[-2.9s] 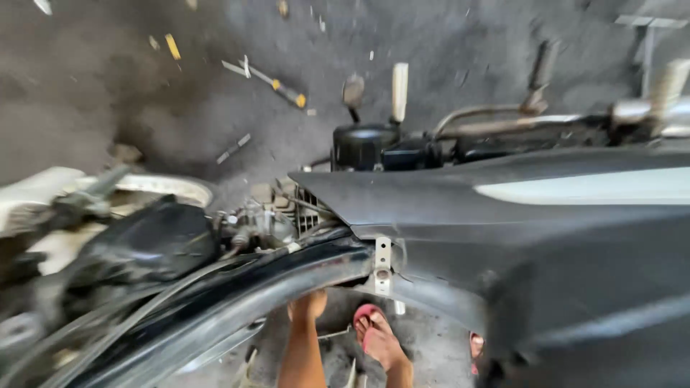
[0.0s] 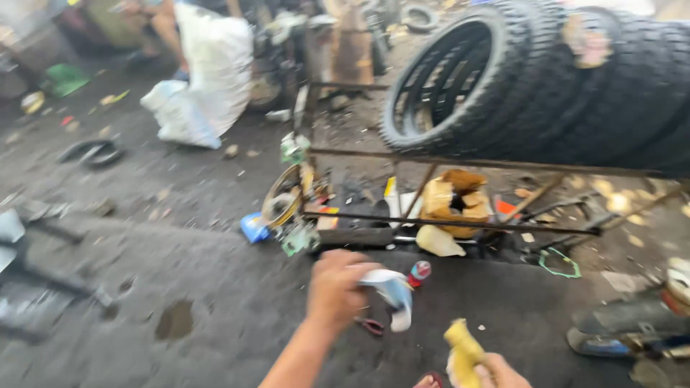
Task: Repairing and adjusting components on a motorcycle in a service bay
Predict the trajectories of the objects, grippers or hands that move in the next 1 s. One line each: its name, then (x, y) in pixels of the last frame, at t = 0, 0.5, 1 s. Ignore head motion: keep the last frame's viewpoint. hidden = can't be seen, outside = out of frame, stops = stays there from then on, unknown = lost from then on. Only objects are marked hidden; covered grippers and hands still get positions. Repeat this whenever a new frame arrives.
white and blue plastic packet: (390, 295) (400, 261) (405, 241)

